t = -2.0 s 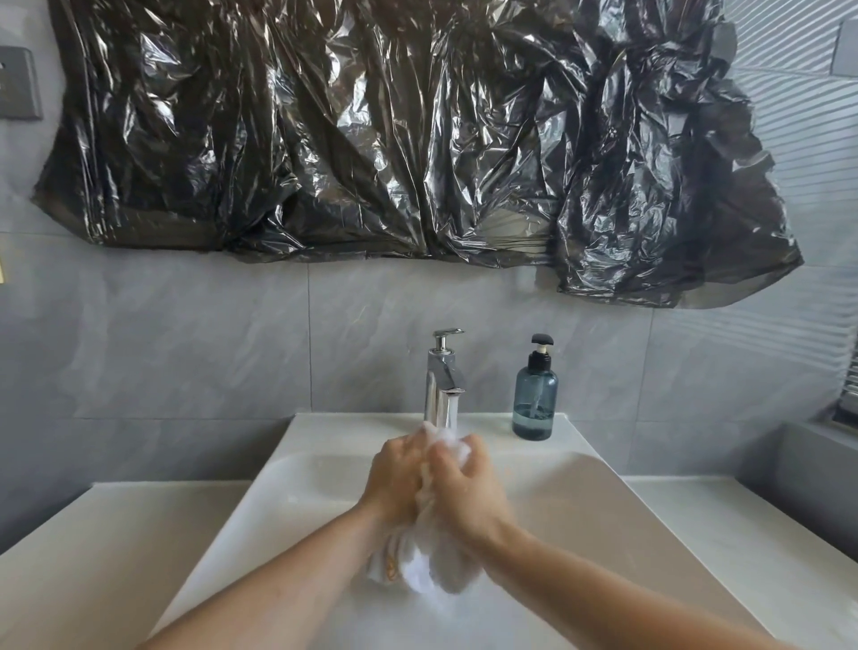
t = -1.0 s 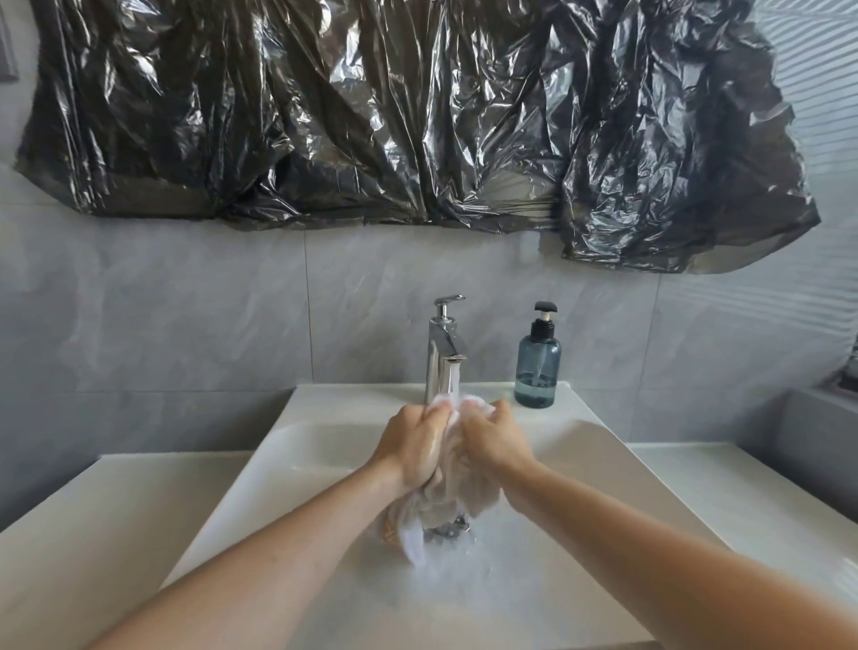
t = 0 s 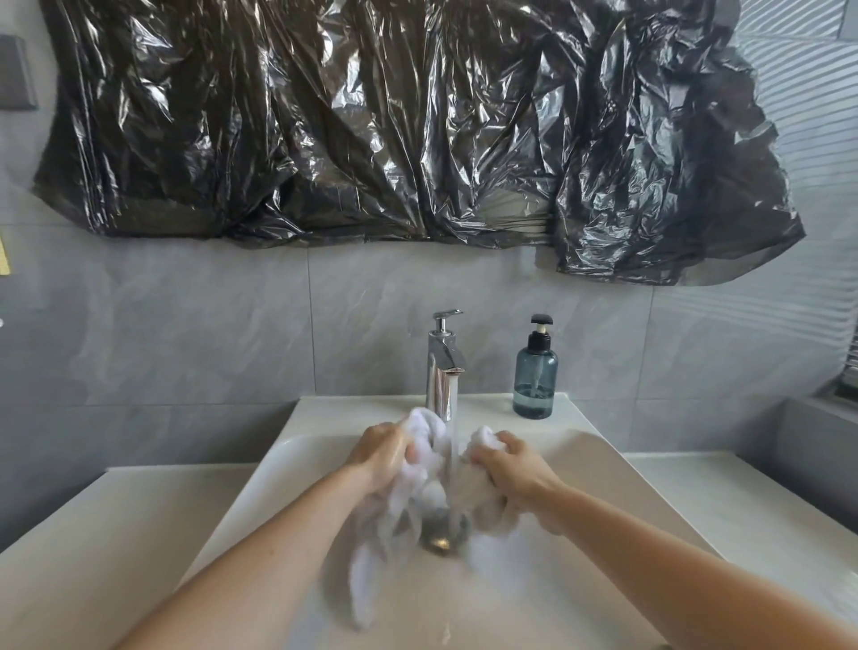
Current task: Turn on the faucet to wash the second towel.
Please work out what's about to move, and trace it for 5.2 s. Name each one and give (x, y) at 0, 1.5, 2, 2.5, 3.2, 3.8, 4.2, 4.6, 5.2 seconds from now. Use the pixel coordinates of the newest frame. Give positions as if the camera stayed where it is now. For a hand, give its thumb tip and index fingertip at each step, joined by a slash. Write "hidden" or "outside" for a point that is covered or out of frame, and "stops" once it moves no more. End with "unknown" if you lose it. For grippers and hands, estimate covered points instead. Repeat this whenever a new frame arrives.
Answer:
white towel with orange print: (426, 493) (448, 502) (446, 490) (445, 469) (448, 479) (446, 509) (444, 492) (460, 512) (453, 447)
left hand: (417, 440)/(416, 457) (405, 492)/(407, 490) (435, 393)/(449, 404) (444, 391)/(456, 408) (451, 395)/(466, 411) (437, 492)/(424, 453) (388, 465)/(389, 457) (457, 481)/(431, 445) (435, 390)/(447, 421)
right hand: (472, 443)/(476, 453) (481, 495)/(490, 479) (429, 435)/(439, 434) (454, 397)/(468, 409) (465, 410)/(472, 418) (455, 475)/(463, 450) (476, 480)/(479, 461) (449, 528)/(468, 466) (444, 411)/(451, 406)

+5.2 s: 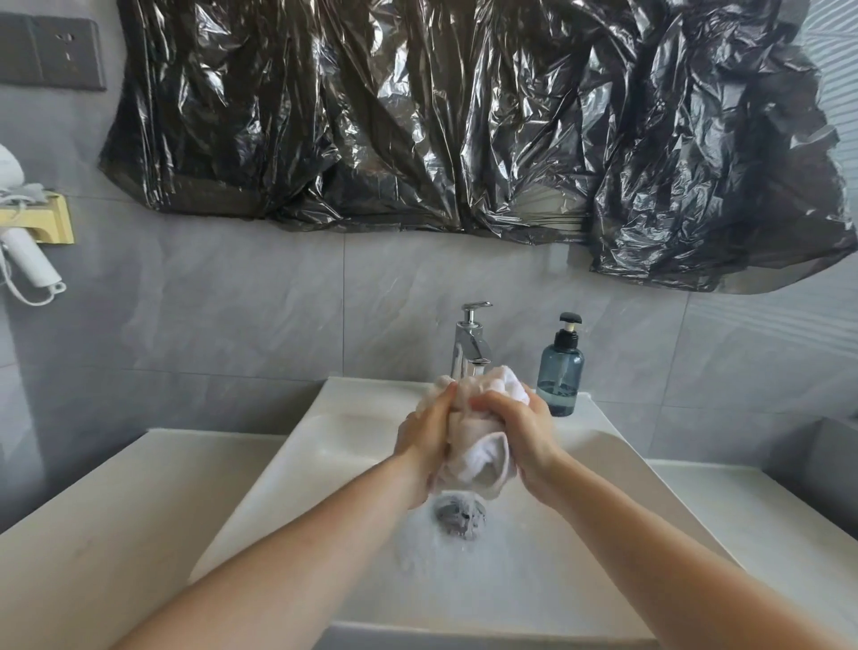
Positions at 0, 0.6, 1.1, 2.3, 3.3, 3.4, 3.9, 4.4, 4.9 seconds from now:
white towel with orange print: (475, 436) (465, 456) (455, 463) (468, 508) (455, 456) (459, 458) (457, 460) (468, 452) (457, 453)
left hand: (461, 379)/(469, 410) (451, 399)/(463, 416) (444, 400)/(456, 413) (454, 485)/(436, 444) (449, 398)/(457, 414) (449, 399)/(463, 414) (443, 394)/(458, 412) (460, 407)/(469, 430) (452, 398)/(448, 420)
right hand: (468, 399)/(475, 396) (475, 382)/(483, 395) (464, 408)/(470, 413) (474, 491)/(497, 447) (467, 399)/(476, 402) (474, 400)/(483, 407) (457, 402)/(476, 405) (485, 396)/(494, 404) (462, 396)/(473, 404)

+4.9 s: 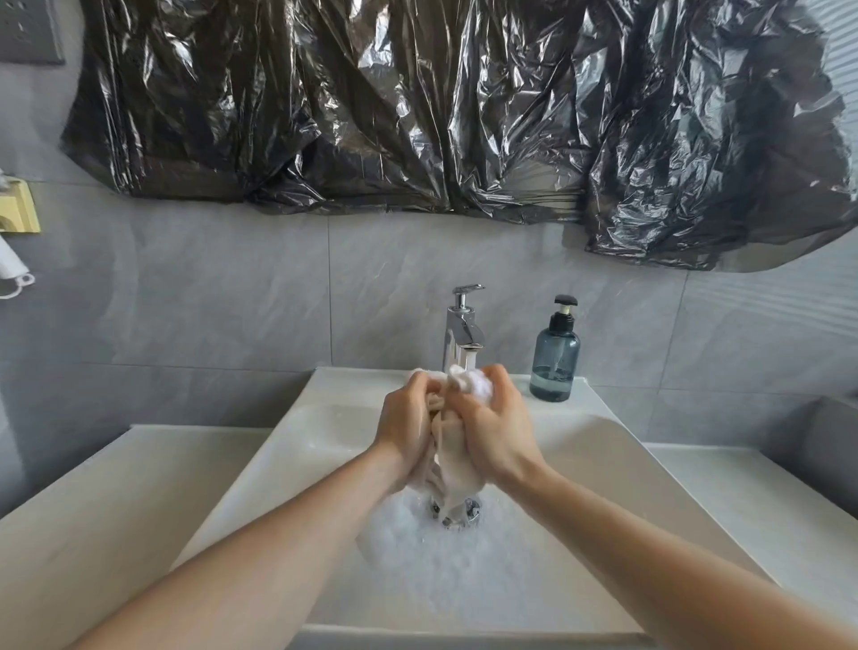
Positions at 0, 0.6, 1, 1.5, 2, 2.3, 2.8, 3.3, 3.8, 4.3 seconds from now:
white towel with orange print: (449, 442) (455, 443) (456, 442) (465, 483) (456, 451) (438, 473) (451, 444) (458, 440) (435, 457) (458, 432)
left hand: (444, 386)/(439, 409) (452, 395)/(454, 408) (458, 401)/(457, 423) (440, 452)/(439, 414) (438, 422)/(450, 418) (432, 385)/(448, 412) (438, 387)/(452, 409) (466, 383)/(467, 396) (444, 384)/(456, 395) (455, 386)/(463, 400)
right hand: (454, 383)/(465, 391) (477, 386)/(484, 394) (473, 383)/(478, 392) (466, 491)/(477, 426) (477, 417)/(477, 422) (445, 422)/(447, 420) (472, 399)/(471, 397) (472, 392)/(473, 392) (458, 399)/(449, 412) (491, 392)/(484, 396)

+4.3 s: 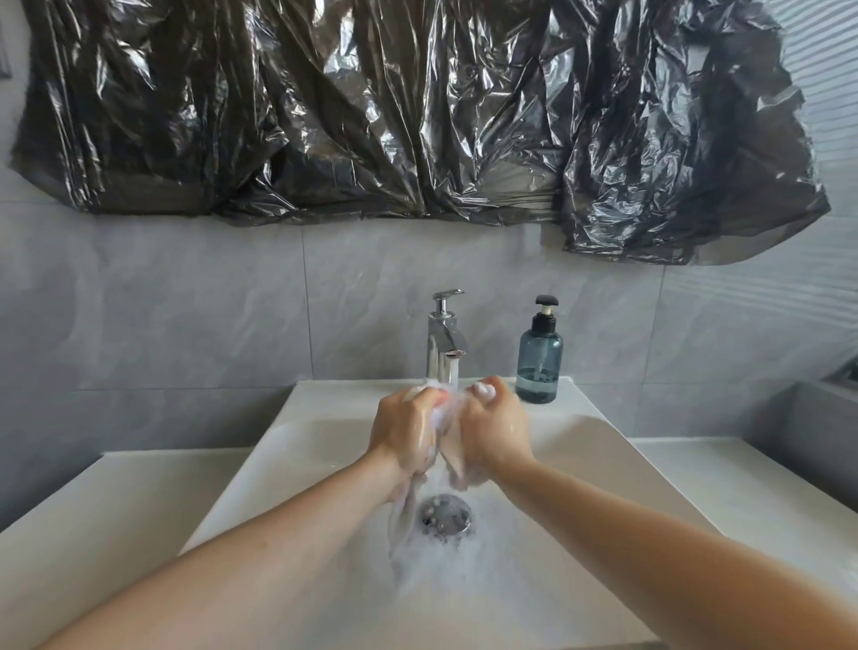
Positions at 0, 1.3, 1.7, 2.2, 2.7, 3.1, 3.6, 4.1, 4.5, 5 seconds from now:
white towel with orange print: (445, 442) (485, 511) (476, 484) (479, 512) (489, 501) (469, 507) (484, 495) (481, 489) (499, 488) (486, 489)
left hand: (440, 394)/(449, 409) (425, 467)/(416, 452) (469, 437)/(454, 413) (468, 446)/(467, 459) (470, 436)/(451, 451) (456, 406)/(458, 418) (455, 465)/(450, 471) (455, 401)/(455, 406) (443, 438)/(432, 428) (455, 416)/(440, 423)
right hand: (477, 398)/(470, 403) (541, 476)/(511, 469) (486, 445)/(486, 450) (523, 410)/(507, 402) (542, 409)/(525, 394) (481, 455)/(457, 441) (525, 398)/(517, 406) (475, 432)/(490, 444) (509, 385)/(499, 390) (510, 389)/(499, 390)

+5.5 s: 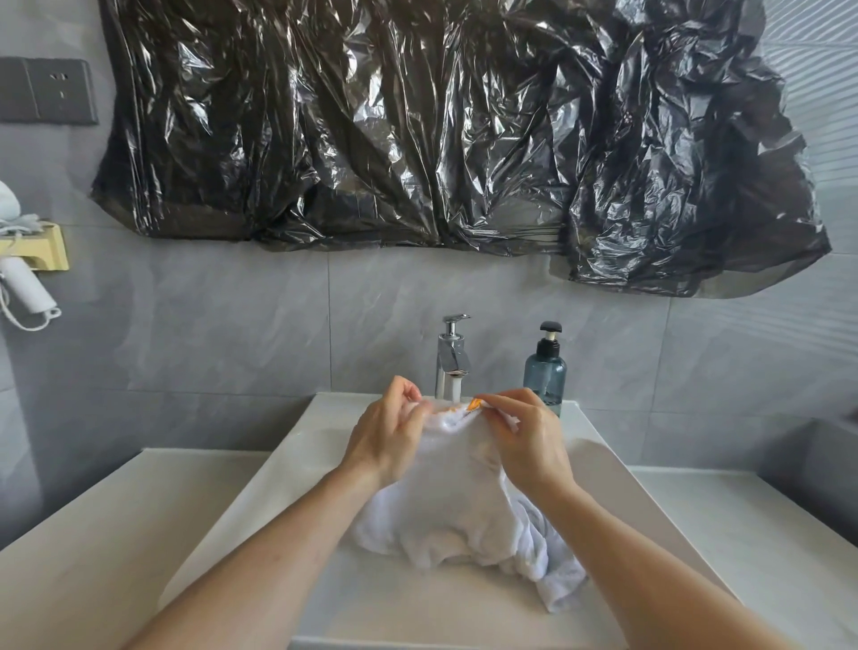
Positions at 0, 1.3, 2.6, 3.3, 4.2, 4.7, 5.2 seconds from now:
white towel with orange print: (460, 496) (463, 496) (464, 493) (459, 499) (473, 490) (474, 496) (480, 501)
left hand: (429, 398)/(418, 407) (420, 423)/(402, 416) (430, 438)/(425, 437) (426, 417)/(430, 424) (433, 460)/(432, 456) (460, 447)/(440, 452) (443, 426)/(439, 395)
right hand: (486, 410)/(472, 400) (484, 405)/(510, 423) (483, 410)/(471, 410) (467, 444)/(462, 456) (519, 393)/(517, 402) (485, 424)/(480, 429) (456, 445)/(459, 429)

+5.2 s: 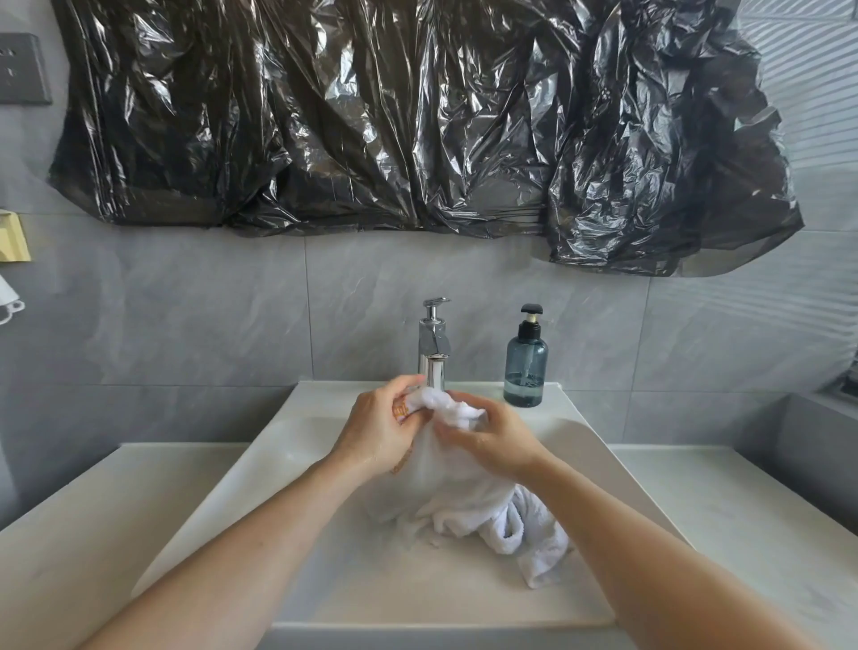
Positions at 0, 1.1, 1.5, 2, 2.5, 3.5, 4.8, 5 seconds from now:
white towel with orange print: (463, 482) (478, 474) (458, 472) (482, 472) (471, 469) (471, 462) (461, 478) (459, 476)
left hand: (425, 410)/(421, 380) (451, 431)/(438, 430) (422, 382)/(437, 394) (456, 427)/(448, 421) (430, 383)/(441, 411) (420, 396)/(434, 410) (437, 450)/(429, 396) (419, 425)/(420, 440)
right hand: (438, 428)/(440, 412) (475, 395)/(473, 403) (434, 425)/(460, 417) (467, 408)/(474, 393) (456, 401)/(482, 395) (466, 387)/(476, 396) (455, 388)/(454, 376) (461, 389)/(464, 374)

